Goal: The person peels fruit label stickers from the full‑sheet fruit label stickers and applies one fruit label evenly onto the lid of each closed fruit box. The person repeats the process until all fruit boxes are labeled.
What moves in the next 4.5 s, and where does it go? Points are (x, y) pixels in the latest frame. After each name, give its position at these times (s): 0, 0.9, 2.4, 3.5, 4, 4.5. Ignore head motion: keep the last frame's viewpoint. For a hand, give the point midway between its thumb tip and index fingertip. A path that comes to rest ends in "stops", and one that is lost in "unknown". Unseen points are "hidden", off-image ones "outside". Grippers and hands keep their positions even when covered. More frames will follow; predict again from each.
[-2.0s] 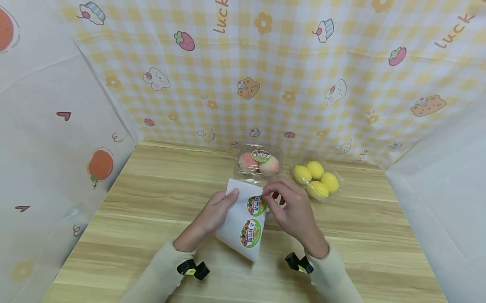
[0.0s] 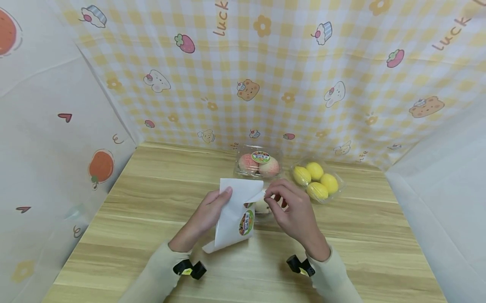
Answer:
white sticker backing sheet: (235, 211) (221, 207) (152, 205) (148, 205) stops
oval fruit label sticker: (247, 222) (233, 217) (162, 198) (160, 203) stops
left hand: (232, 192) (211, 190) (122, 189) (112, 187) (189, 178) (245, 193)

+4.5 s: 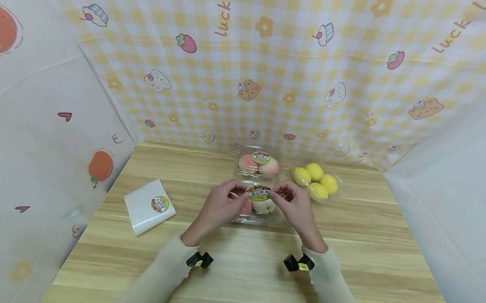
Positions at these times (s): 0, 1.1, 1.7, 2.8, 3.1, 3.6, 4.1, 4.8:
left hand: (246, 194) (246, 196) (245, 198) (248, 200) (242, 196) (228, 195) (224, 202) (223, 205)
right hand: (269, 194) (263, 197) (260, 199) (256, 204) (263, 202) (277, 199) (279, 204) (274, 207)

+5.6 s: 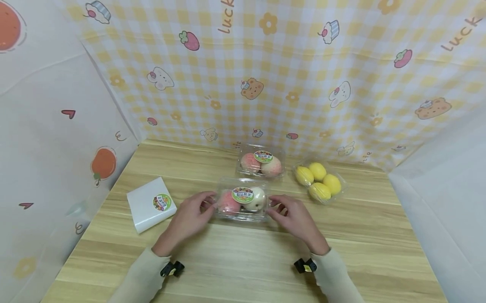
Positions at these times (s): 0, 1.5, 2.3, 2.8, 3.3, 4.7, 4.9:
oval fruit label sticker: (243, 194) (222, 189) (212, 186) (209, 180) (207, 170) (204, 156) (205, 156)
clear box with a peach and a pale pear: (241, 201) (222, 195) (212, 192) (209, 186) (207, 176) (205, 162) (206, 162)
left hand: (213, 201) (195, 195) (187, 196) (182, 195) (183, 186) (183, 169) (182, 168)
right hand: (265, 206) (242, 202) (232, 199) (229, 192) (227, 183) (226, 173) (227, 174)

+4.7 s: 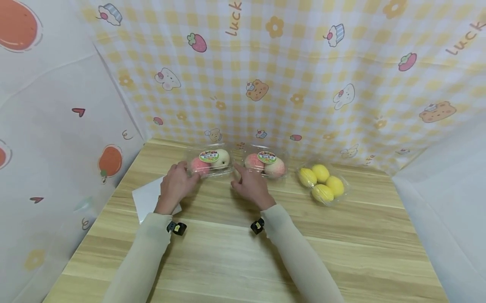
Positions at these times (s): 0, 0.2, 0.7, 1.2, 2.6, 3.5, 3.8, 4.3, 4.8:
clear box of four lemons: (321, 183) (321, 183) (321, 183) (321, 183) (322, 185) (314, 203) (311, 210) (299, 211) (283, 208)
left hand: (188, 168) (187, 168) (192, 167) (227, 174) (278, 189) (283, 193) (283, 195) (272, 196) (255, 195)
right hand: (230, 173) (231, 174) (254, 180) (302, 180) (347, 198) (344, 212) (340, 216) (328, 215) (310, 208)

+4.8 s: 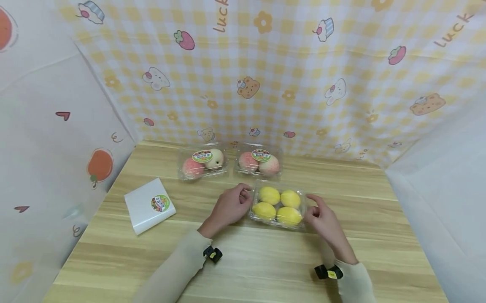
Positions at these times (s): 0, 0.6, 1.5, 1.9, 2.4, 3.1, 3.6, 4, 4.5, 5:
white sticker backing sheet: (149, 205) (149, 205) (149, 205) (149, 206) (150, 205) (169, 199) (202, 189) (229, 190) (247, 191) (251, 192)
oval fruit label sticker: (160, 203) (160, 203) (160, 203) (160, 203) (161, 203) (181, 194) (212, 184) (240, 187) (257, 190) (260, 192)
clear box of four lemons: (278, 206) (260, 202) (254, 208) stops
left hand: (249, 194) (232, 194) (153, 202) (125, 209) (130, 203) (151, 186) (193, 177) (224, 182) (244, 184) (248, 185)
right hand: (305, 205) (287, 199) (281, 199) (281, 199) (281, 199) (281, 199) (281, 199) (281, 199) (282, 200) (286, 189)

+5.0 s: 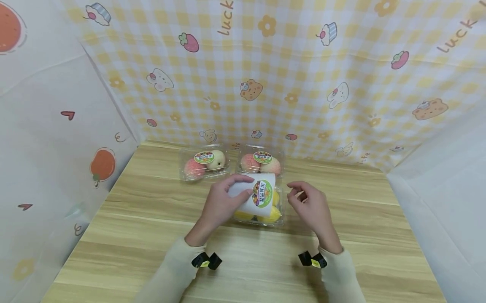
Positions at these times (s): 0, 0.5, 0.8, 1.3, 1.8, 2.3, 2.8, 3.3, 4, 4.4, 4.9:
white sticker backing sheet: (253, 194) (256, 198) (255, 202) (252, 207) (251, 207) (246, 198) (241, 196) (235, 195) (221, 193) (200, 193) (178, 202)
left hand: (250, 187) (255, 187) (254, 187) (254, 187) (252, 186) (248, 183) (240, 179) (234, 177) (216, 177) (193, 178) (168, 191)
right hand: (287, 191) (266, 189) (264, 189) (265, 190) (266, 192) (265, 193) (265, 195) (264, 196) (266, 197) stops

